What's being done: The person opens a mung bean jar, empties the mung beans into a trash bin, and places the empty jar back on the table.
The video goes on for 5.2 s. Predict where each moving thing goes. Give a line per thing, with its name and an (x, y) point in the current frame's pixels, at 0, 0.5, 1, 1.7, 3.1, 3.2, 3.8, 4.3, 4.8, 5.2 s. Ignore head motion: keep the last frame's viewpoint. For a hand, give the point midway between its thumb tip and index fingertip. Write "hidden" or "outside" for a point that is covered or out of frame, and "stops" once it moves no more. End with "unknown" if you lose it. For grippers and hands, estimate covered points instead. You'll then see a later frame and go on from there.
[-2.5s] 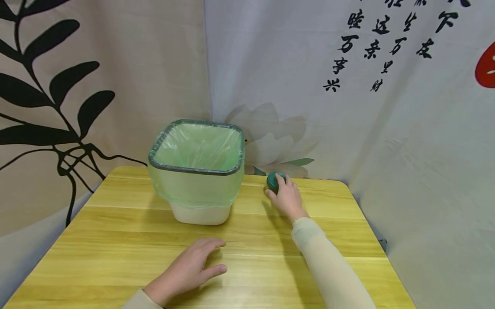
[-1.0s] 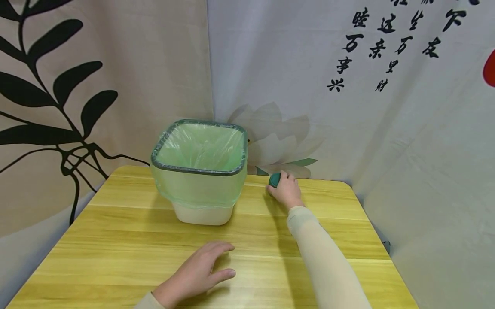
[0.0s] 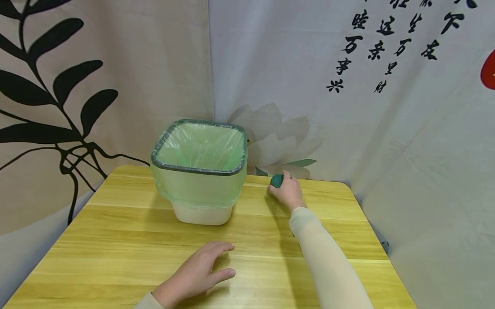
glass mung bean jar with teal lid: (278, 185) (282, 182) (291, 180) (290, 179) (283, 188) (283, 188) (281, 192) (275, 198) (269, 204) (263, 209)
right hand: (272, 178) (278, 174) (289, 170) (292, 168) (286, 177) (286, 178) (283, 181) (278, 187) (272, 193) (265, 198)

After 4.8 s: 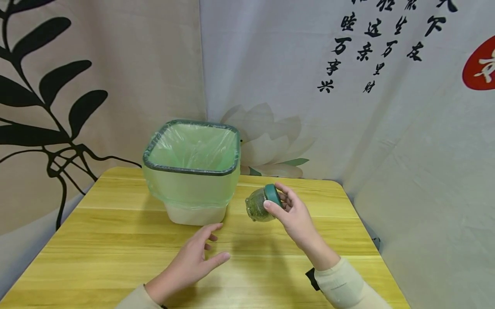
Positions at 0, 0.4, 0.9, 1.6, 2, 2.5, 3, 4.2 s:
glass mung bean jar with teal lid: (263, 203) (257, 208) (247, 217) (240, 223) (238, 227) (238, 229) stops
left hand: (223, 238) (223, 232) (228, 227) (232, 226) (233, 227) stops
right hand: (266, 192) (259, 197) (247, 205) (239, 211) (236, 214) (232, 217) (232, 219) (228, 216)

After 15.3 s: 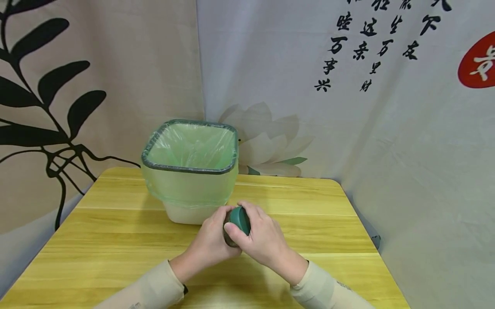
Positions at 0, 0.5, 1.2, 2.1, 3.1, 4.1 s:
right hand: (229, 213) (232, 209) (230, 215) (229, 222) (230, 223) (233, 215)

